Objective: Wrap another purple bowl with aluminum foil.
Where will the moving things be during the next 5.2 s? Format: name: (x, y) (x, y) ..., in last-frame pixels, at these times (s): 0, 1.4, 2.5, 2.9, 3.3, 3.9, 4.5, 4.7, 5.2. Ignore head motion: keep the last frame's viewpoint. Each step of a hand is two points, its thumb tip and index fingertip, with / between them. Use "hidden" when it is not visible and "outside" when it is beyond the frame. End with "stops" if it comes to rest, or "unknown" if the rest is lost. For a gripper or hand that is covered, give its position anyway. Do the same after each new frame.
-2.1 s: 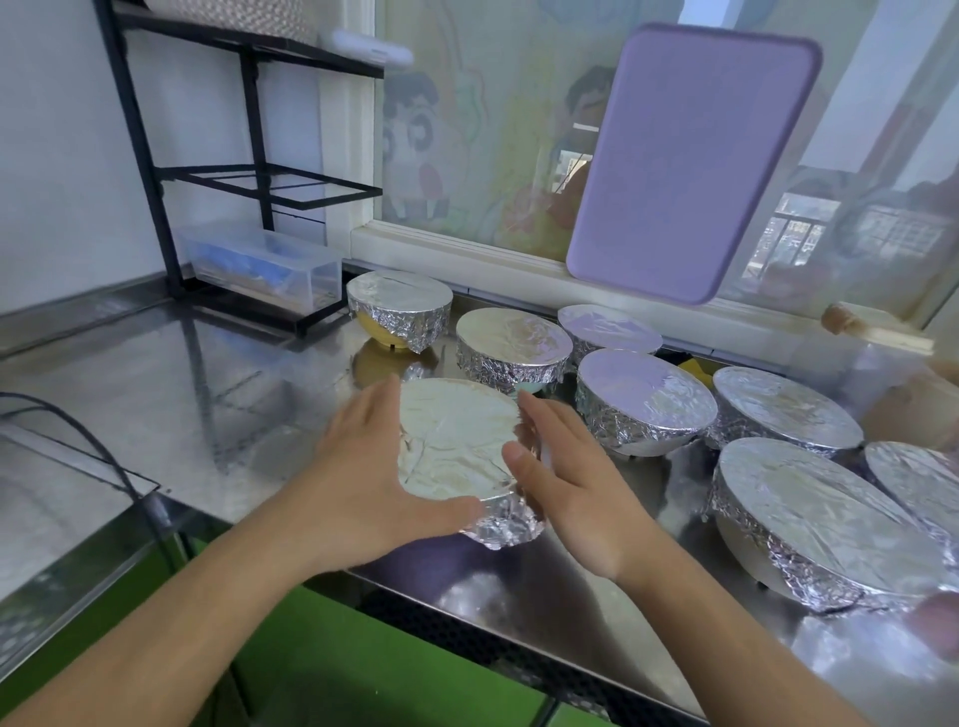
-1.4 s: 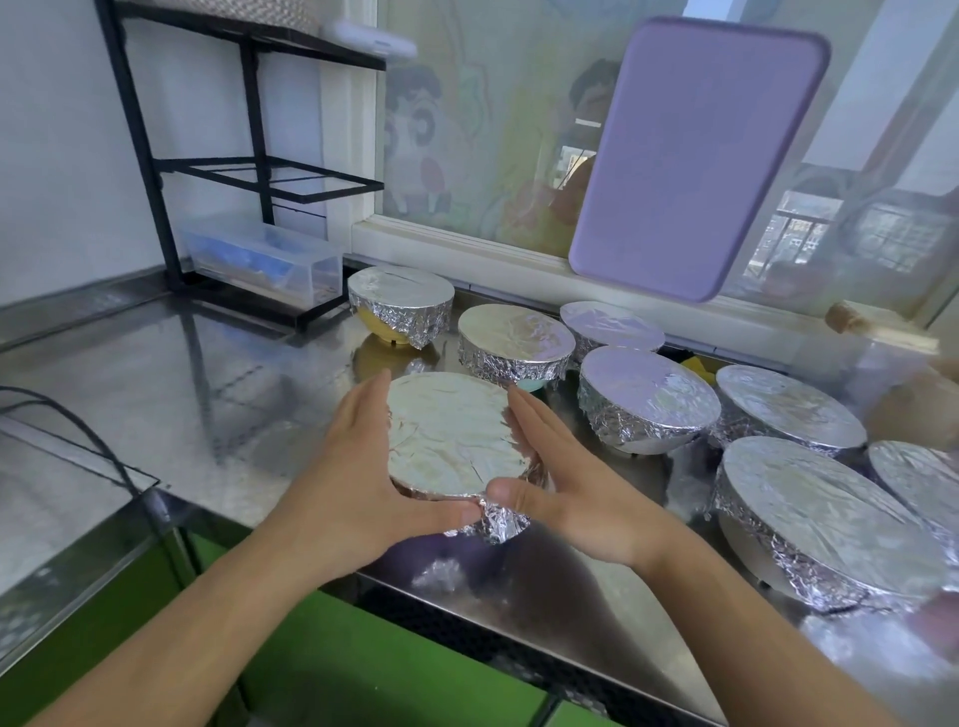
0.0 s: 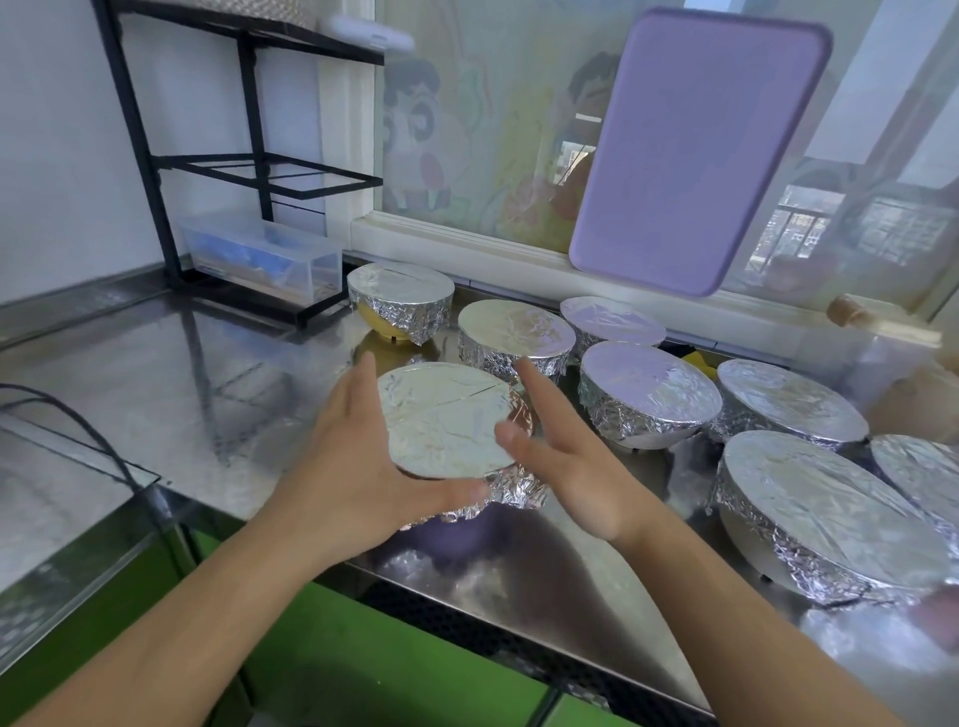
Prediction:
left hand: (492, 500)/(388, 342) (511, 439)/(439, 322) (525, 465)/(456, 355) (524, 470)/(456, 357) (526, 466)/(454, 355) (461, 388)/(383, 356) (513, 467)/(431, 357) (509, 469)/(432, 365) (510, 467)/(431, 367)
right hand: (494, 432)/(523, 358) (501, 502)/(534, 481) (501, 552)/(519, 540) (540, 491)/(516, 400) (542, 485)/(541, 415) (537, 481)/(522, 432) (489, 481)/(513, 429) (482, 491)/(522, 472) (508, 485)/(534, 525)

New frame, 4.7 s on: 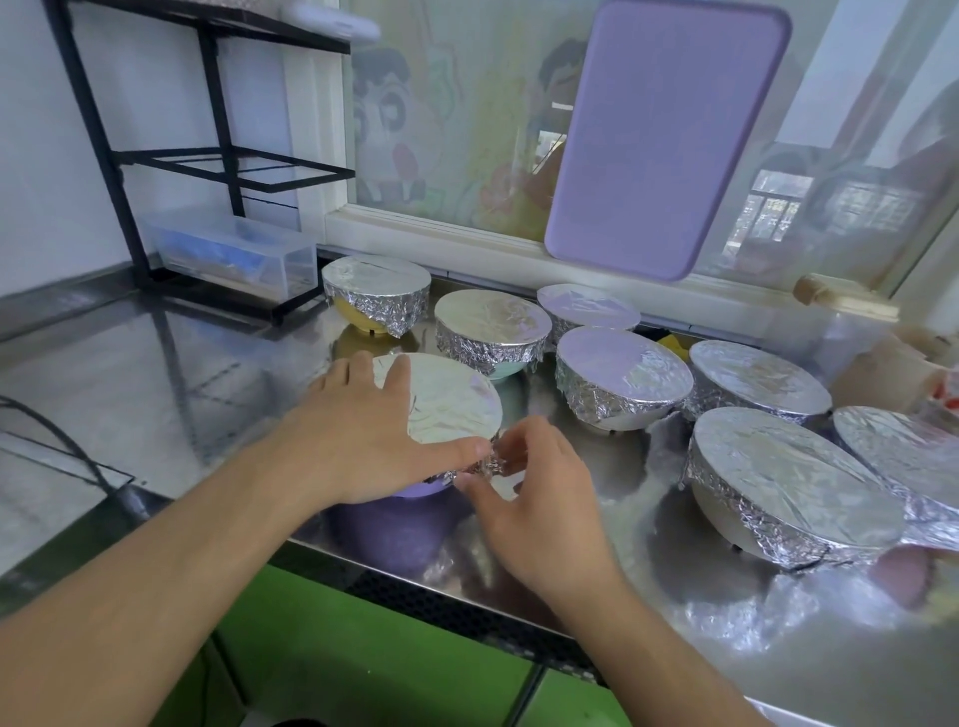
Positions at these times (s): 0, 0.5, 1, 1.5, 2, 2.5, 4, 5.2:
left hand: (484, 452)/(407, 354) (484, 450)/(406, 357) (486, 453)/(408, 353) (489, 455)/(409, 352) (486, 456)/(411, 352) (486, 453)/(412, 350) (427, 378)/(351, 363) (470, 457)/(378, 343)
right hand: (460, 476)/(498, 456) (485, 469)/(511, 506) (469, 529)/(474, 514) (478, 391)/(473, 372) (488, 364)/(461, 380) (510, 350)/(468, 364) (517, 369)/(484, 382) (490, 357)/(448, 387)

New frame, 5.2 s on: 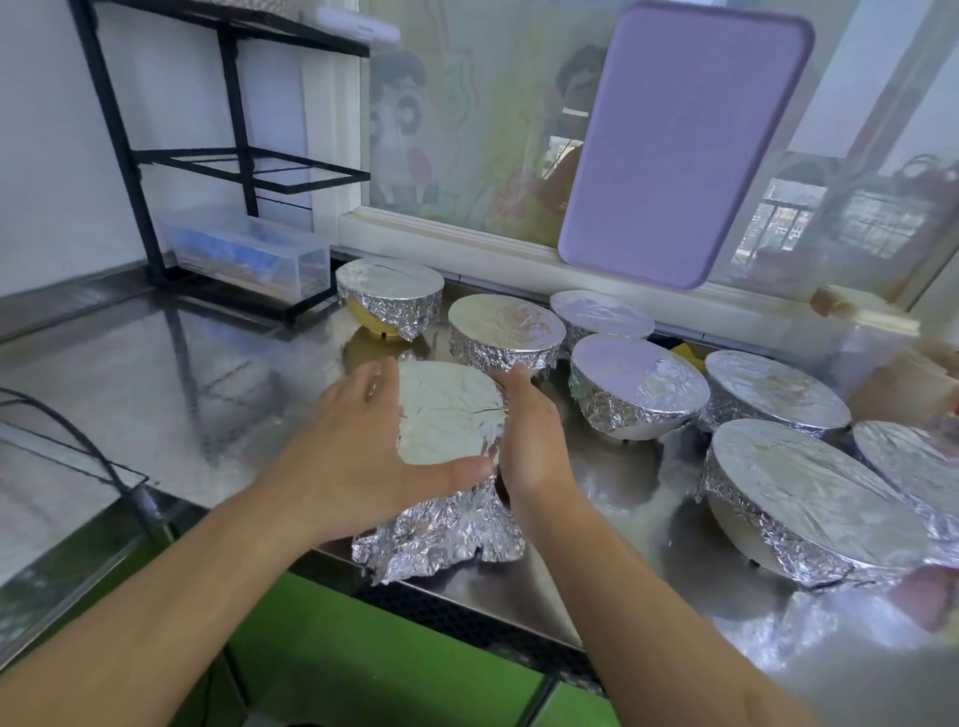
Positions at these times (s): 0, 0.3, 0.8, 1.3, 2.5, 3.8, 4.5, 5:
left hand: (490, 466)/(395, 347) (486, 492)/(398, 353) (480, 503)/(399, 348) (476, 504)/(400, 354) (457, 391)/(385, 337) (491, 445)/(398, 355) (481, 490)/(415, 345) (478, 495)/(418, 345)
right hand: (509, 364)/(464, 393) (546, 401)/(535, 403) (493, 487)/(515, 488) (498, 495)/(514, 503) (529, 388)/(507, 384) (498, 485)/(503, 479) (526, 500)/(506, 501) (500, 409)/(471, 397)

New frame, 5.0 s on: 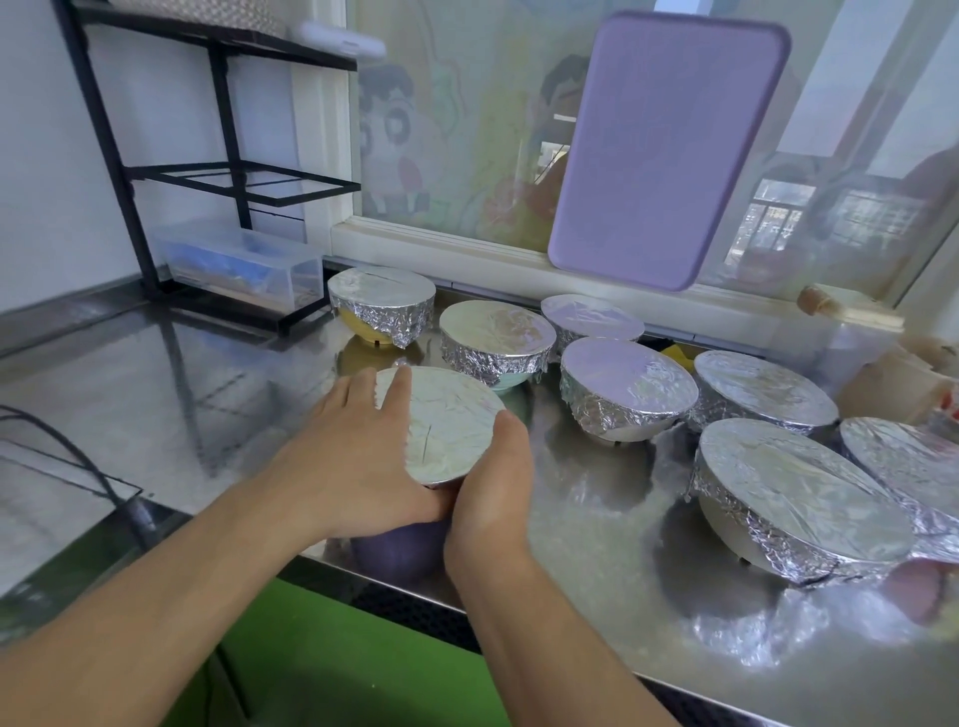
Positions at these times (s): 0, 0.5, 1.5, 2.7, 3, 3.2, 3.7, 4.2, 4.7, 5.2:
left hand: (466, 500)/(407, 353) (464, 500)/(407, 356) (441, 521)/(367, 358) (434, 509)/(398, 381) (419, 518)/(392, 383) (417, 521)/(394, 380) (433, 513)/(356, 365) (420, 513)/(363, 369) (374, 509)/(354, 385) (440, 505)/(372, 384)
right hand: (488, 414)/(460, 402) (491, 392)/(460, 390) (458, 498)/(480, 398) (443, 511)/(501, 380) (470, 457)/(505, 374) (495, 378)/(477, 373) (470, 428)/(482, 376) (451, 518)/(504, 375) (461, 512)/(501, 366) (437, 500)/(463, 395)

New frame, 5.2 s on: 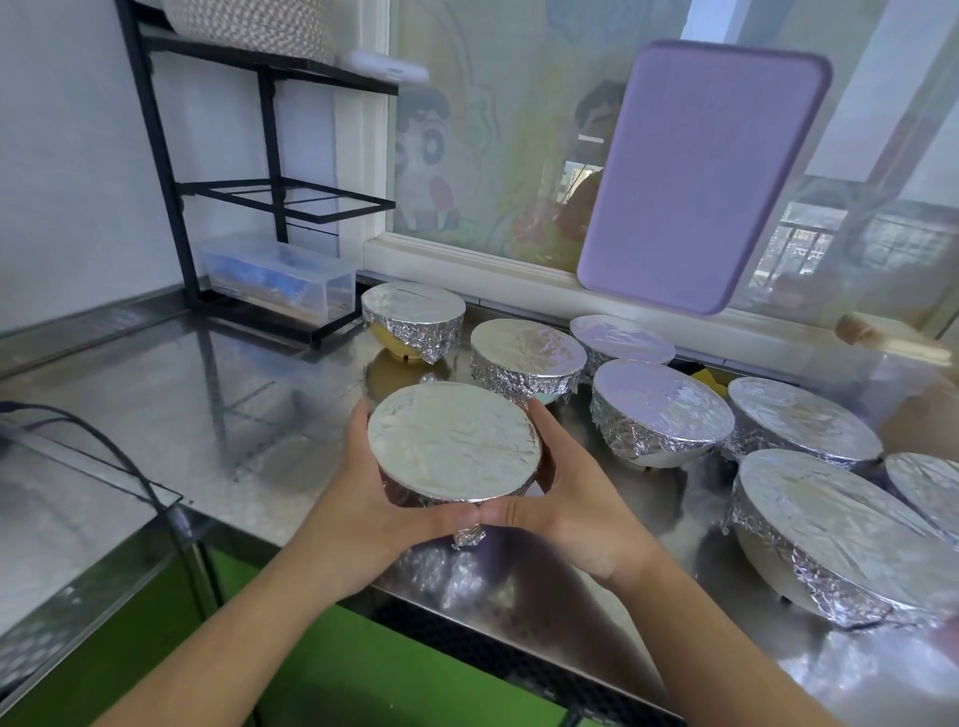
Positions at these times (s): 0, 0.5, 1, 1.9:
foil-covered purple bowl: (454, 454) (435, 432) (399, 394) (393, 385)
left hand: (477, 527)/(411, 402) (450, 510)/(392, 380) (418, 453)/(363, 362) (394, 441)/(345, 364)
right hand: (473, 521)/(500, 416) (452, 497)/(490, 398) (398, 439)/(448, 352) (380, 437)/(432, 359)

